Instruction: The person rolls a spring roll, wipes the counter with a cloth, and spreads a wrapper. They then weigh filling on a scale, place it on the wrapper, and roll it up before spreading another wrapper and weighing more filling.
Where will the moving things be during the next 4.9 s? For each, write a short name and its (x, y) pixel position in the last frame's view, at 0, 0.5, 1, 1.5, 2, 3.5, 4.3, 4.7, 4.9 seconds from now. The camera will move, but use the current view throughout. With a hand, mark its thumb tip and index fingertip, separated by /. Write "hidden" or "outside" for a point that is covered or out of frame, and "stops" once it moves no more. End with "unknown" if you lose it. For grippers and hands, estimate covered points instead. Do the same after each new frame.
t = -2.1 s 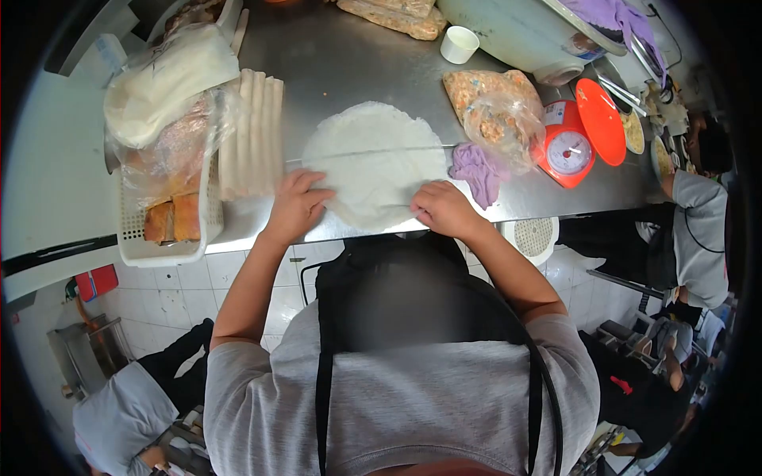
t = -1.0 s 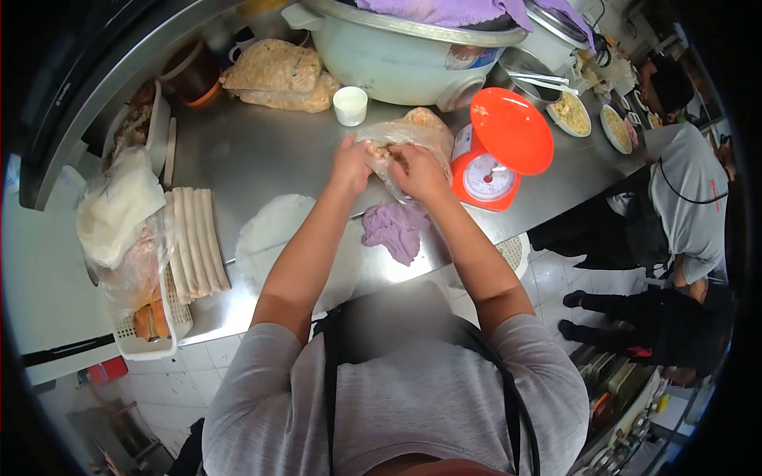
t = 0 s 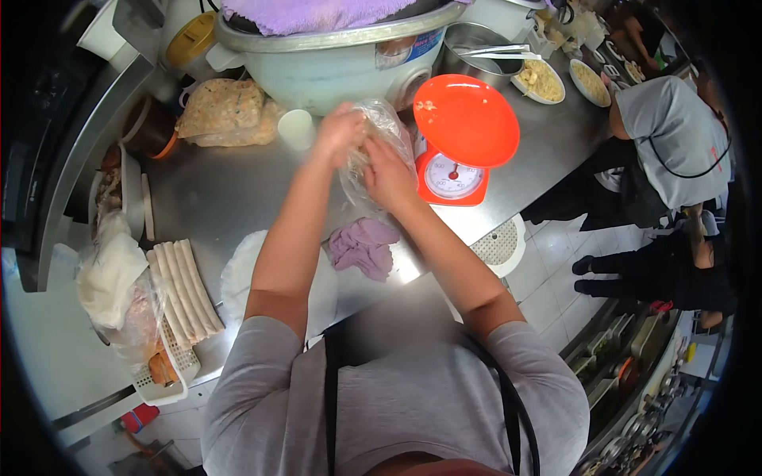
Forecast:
open clear plastic bag of filling: (376, 149) (373, 165) (373, 168) (365, 173) (357, 176) (374, 174) stops
portion of minced filling: hidden hidden hidden hidden (372, 179) (458, 117) (466, 123) (468, 122) (479, 129)
left hand: (364, 112)/(355, 102) (364, 131)/(364, 128) (364, 145)/(363, 144) (331, 172)/(322, 158) (367, 161)/(375, 156) (364, 167)/(370, 166) (373, 174)/(375, 170) stops
right hand: (369, 170)/(371, 140) (368, 189)/(365, 167) (376, 210)/(373, 190) (381, 208)/(376, 192) (367, 192)/(378, 147) (461, 124)/(460, 97) (478, 114)/(472, 95) (487, 112)/(483, 103) (501, 100)/(497, 90)

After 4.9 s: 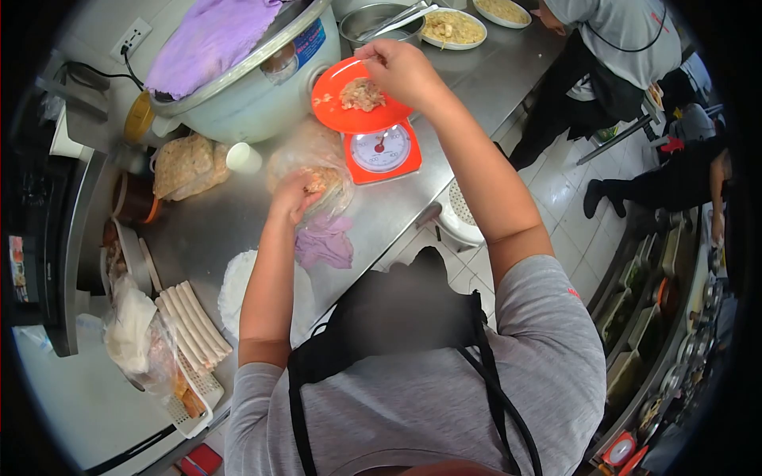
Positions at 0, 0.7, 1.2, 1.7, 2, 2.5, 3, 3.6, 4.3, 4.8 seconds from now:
portion of minced filling: (361, 95) (300, 155) (261, 202) (250, 310) (252, 309) stops
small white cup: (243, 158) (243, 158) (243, 158) (243, 158) (243, 158) (243, 158) (243, 158) (243, 158) (241, 169) (282, 215)
left hand: (310, 174)/(314, 170) (262, 194)/(273, 189) (203, 311)/(207, 303) (256, 320)/(241, 304) (257, 317)/(244, 302) (253, 311)/(241, 298) (259, 313)/(243, 296) stops
right hand: (367, 61)/(363, 54) (337, 94)/(338, 68) (259, 207)/(245, 190) (227, 263)/(226, 249) (317, 95)/(325, 81) (239, 290)/(236, 286) (266, 311)/(249, 298) (258, 312)/(247, 299) (231, 180)/(225, 159) (278, 229)/(265, 209)

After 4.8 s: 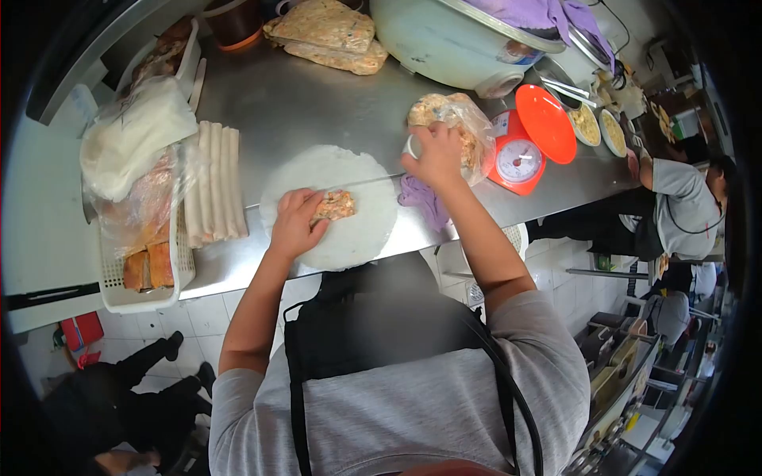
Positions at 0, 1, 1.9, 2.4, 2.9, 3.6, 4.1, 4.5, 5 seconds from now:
open clear plastic bag of filling: (456, 129) (443, 110) (415, 103) stops
portion of minced filling: (332, 206) hidden (328, 205) (327, 210) (332, 212) (344, 206) stops
small white cup: (416, 146) (428, 147) (463, 137) stops
small purple wiping cloth: (423, 199) (423, 199) (423, 199) (423, 199) (423, 199) (423, 199) (462, 188) (461, 197) (461, 197)
left hand: (323, 221)/(321, 194) (402, 89)/(398, 84) (325, 167)/(323, 144) (322, 219)/(324, 192) (328, 218)/(332, 198) (335, 212)/(339, 197) (342, 214)/(347, 197) (340, 212)/(345, 199) (334, 216)/(338, 201)
right hand: (410, 155)/(414, 131) (421, 162)/(423, 135) (381, 204)/(381, 179) (335, 224)/(335, 205) (334, 221)/(339, 204) (349, 214)/(350, 196) (424, 191)/(429, 188) (354, 210)/(354, 202) (346, 218)/(344, 202)

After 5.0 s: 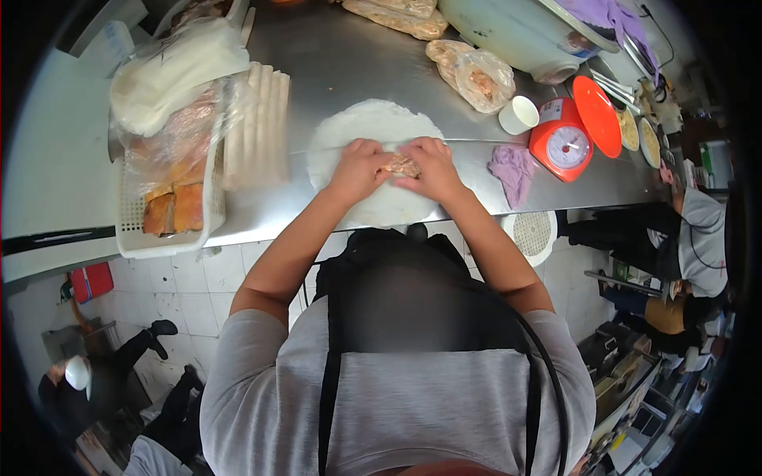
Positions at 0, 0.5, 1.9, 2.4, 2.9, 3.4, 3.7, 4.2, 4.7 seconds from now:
portion of minced filling: (399, 167) (383, 162) (360, 164) (355, 165) (351, 163) (371, 166) (374, 164) (372, 166) (356, 166)
left hand: (387, 171)/(393, 157) (375, 170)/(377, 147) (345, 177)/(349, 156) (346, 176)/(348, 155) (336, 171)/(338, 154) (325, 189)/(320, 164) (323, 189)/(319, 168) (323, 178)/(319, 157) (339, 175)/(340, 157)
right hand: (399, 175)/(399, 158) (387, 176)/(387, 154) (358, 172)/(360, 160) (355, 176)/(355, 160) (346, 166)/(346, 156) (344, 171)/(346, 162) (337, 169)/(338, 157) (335, 174)/(335, 157) (356, 174)/(356, 162)

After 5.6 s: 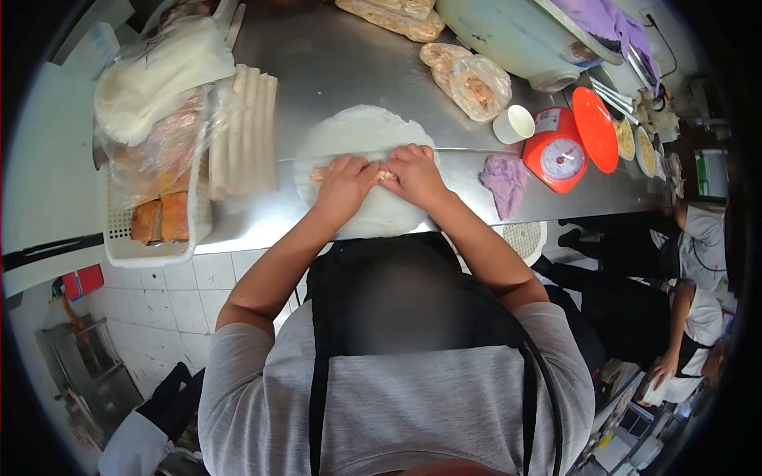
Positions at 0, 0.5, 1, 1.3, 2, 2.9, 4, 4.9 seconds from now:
left hand: (374, 184)/(378, 166) (396, 185)/(398, 165) (401, 183)/(407, 162) (408, 181)/(416, 167) (415, 184)/(420, 169) (372, 183)/(375, 167) (317, 185)/(318, 168) (342, 220)/(345, 209)
right hand: (383, 183)/(382, 170) (401, 183)/(402, 169) (418, 183)/(419, 166) (422, 183)/(424, 167) (428, 183)/(430, 169) (385, 188)/(382, 169) (327, 182)/(325, 172) (420, 188)/(422, 162)

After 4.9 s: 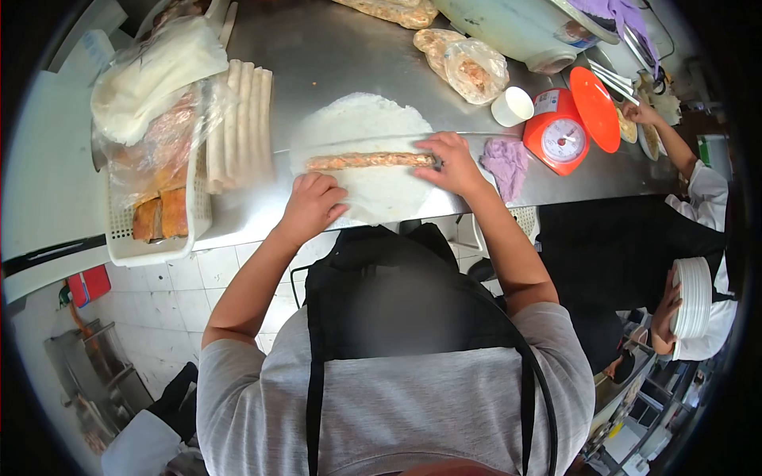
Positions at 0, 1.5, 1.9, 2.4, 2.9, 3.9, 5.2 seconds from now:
round white spring roll wrapper: (364, 159) (367, 132) (368, 133) (370, 133) (379, 138) stops
left hand: (341, 208)/(343, 196) (342, 138)/(330, 132) (338, 143)/(325, 130) (328, 128)/(318, 124) (329, 130)/(316, 121) (352, 114)/(339, 99) (373, 120)/(367, 86)
right hand: (419, 173)/(419, 146) (380, 155)/(376, 146) (370, 164)/(367, 153) (338, 169)/(338, 156) (325, 175)/(325, 158) (323, 176)/(328, 159) (357, 177)/(356, 160)

